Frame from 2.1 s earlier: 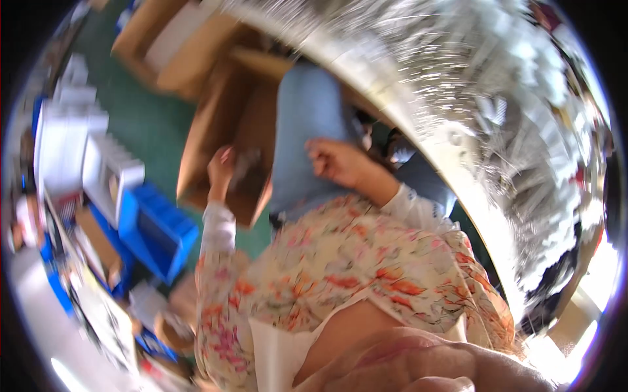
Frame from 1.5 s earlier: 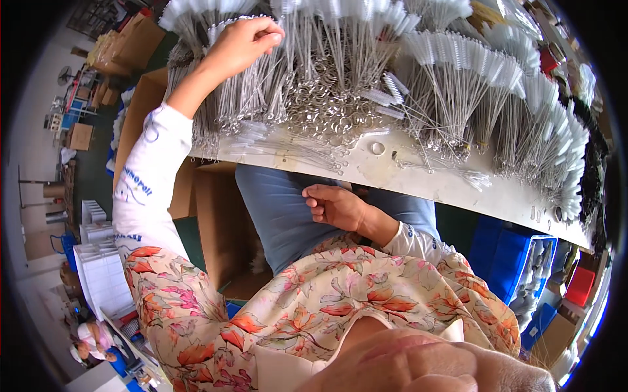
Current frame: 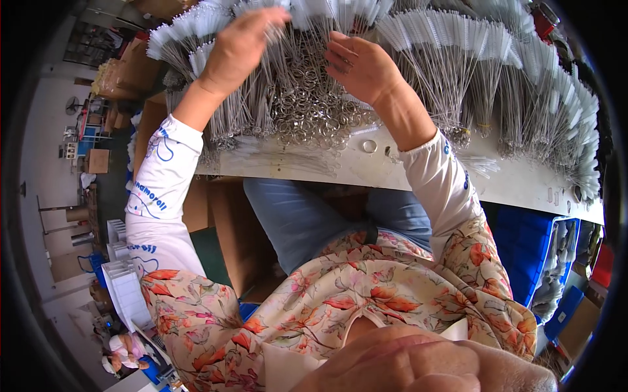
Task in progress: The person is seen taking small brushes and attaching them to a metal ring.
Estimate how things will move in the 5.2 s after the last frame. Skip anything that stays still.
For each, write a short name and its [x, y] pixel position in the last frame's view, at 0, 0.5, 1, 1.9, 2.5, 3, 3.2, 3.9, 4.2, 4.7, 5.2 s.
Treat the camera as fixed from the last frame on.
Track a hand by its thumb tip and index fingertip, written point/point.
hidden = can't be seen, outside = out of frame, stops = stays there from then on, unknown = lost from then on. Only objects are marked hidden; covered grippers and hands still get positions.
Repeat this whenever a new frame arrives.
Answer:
set of white wire brushes on a metal ring: [299, 29] [258, 83] [242, 187] [237, 209] [229, 216] [228, 220] [227, 220] [227, 224] [198, 244] [246, 254] [190, 268]
single large white wire brush: hidden hidden [264, 164] [251, 178] [264, 182] [278, 186] [275, 188] [280, 194] [301, 219] [295, 293] [392, 119]
left hand: [270, 29]/[278, 20] [249, 130]/[246, 117] [260, 220]/[264, 210] [257, 230]/[251, 224] [253, 231]/[248, 224] [251, 234]/[245, 225] [249, 235]/[244, 226] [233, 239]/[237, 227] [209, 256]/[211, 240] [221, 256]/[226, 249] [176, 261]/[178, 267]
right hand: [339, 38]/[326, 35] [289, 59]/[254, 76] [246, 200]/[240, 194] [246, 220]/[242, 211] [249, 220]/[247, 213] [250, 225]/[247, 217] [249, 227]/[246, 219] [248, 227]/[247, 223] [247, 224]/[245, 219] [268, 285]/[255, 288] [389, 168]/[385, 163]

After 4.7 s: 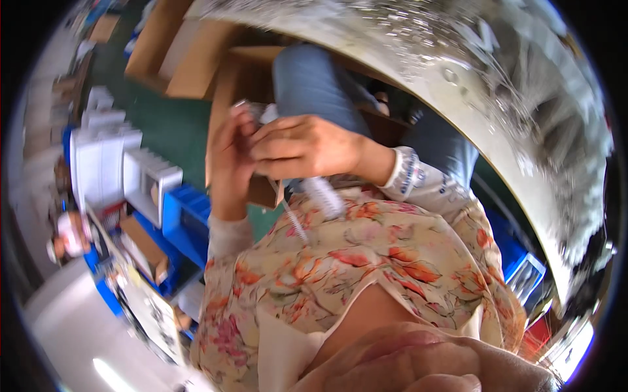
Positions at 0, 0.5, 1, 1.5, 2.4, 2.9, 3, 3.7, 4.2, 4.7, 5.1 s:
set of white wire brushes on a metal ring: [263, 118] [167, 134] [220, 89] [280, 132] [353, 107] [349, 107] [353, 109] [336, 89] [326, 84] [328, 98] [340, 86]
single large white wire brush: [314, 184] [484, 66] hidden hidden hidden hidden hidden hidden hidden hidden hidden
left hand: [224, 116]/[233, 108] [154, 122]/[154, 130] [160, 114]/[160, 123] [241, 133]/[235, 141] [299, 98]/[300, 97] [331, 83]/[324, 90] [326, 81]/[319, 89] [316, 64]/[319, 53] [307, 60]/[317, 54] [309, 62]/[320, 56] [327, 67]/[330, 61]
right hand: [280, 164]/[264, 162] [458, 103]/[460, 95] [485, 96]/[490, 97] [499, 81]/[501, 83] [492, 119]/[492, 113] [348, 92]/[338, 81] [349, 92]/[338, 86] [342, 78]/[336, 70] [343, 77]/[333, 60] [347, 94]/[341, 81] [339, 89]/[341, 80]

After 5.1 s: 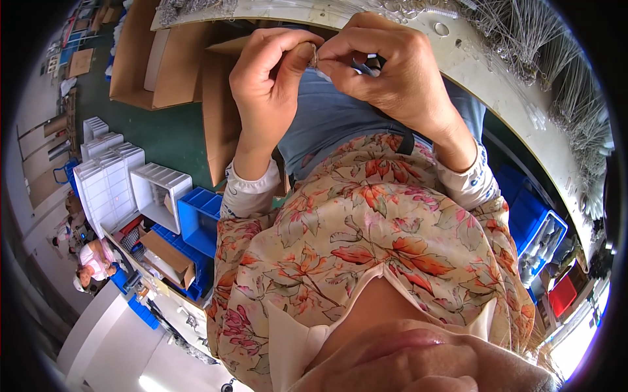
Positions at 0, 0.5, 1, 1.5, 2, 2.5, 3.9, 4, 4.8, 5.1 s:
set of white wire brushes on a metal ring: [329, 64] [324, 62] [319, 70] [436, 75] [472, 122] [509, 144] [312, 33] [299, 35] [263, 151] [260, 147]
left hand: [310, 45]/[312, 38] [293, 50]/[297, 45] [282, 50]/[294, 51] [298, 76]/[309, 83] [368, 67]/[370, 77] [428, 113]/[417, 112] [306, 58]/[298, 31] [297, 58]/[291, 33] [284, 160]/[283, 158] [199, 95]/[195, 91]
right hand: [328, 67]/[327, 57] [325, 47]/[323, 46] [330, 61]/[331, 52] [336, 96]/[323, 81] [396, 87]/[389, 70] [472, 72]/[471, 68] [275, 66]/[253, 49] [270, 70]/[246, 50] [305, 75]/[297, 80] [305, 81]/[300, 86]

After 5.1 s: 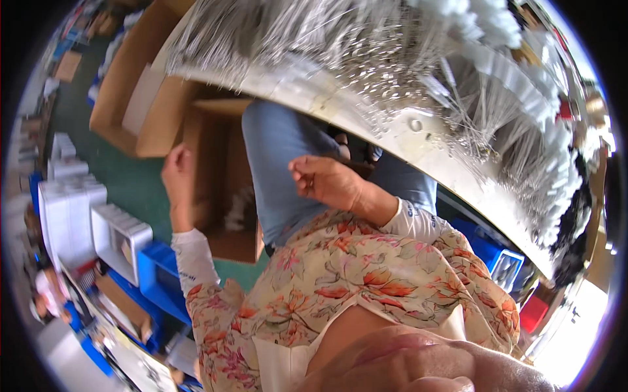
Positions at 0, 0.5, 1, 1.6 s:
left hand: [186, 151]/[182, 145] outside outside outside
right hand: [300, 164]/[294, 167] [358, 149]/[351, 151] [372, 151]/[362, 152] [388, 142]/[376, 142]

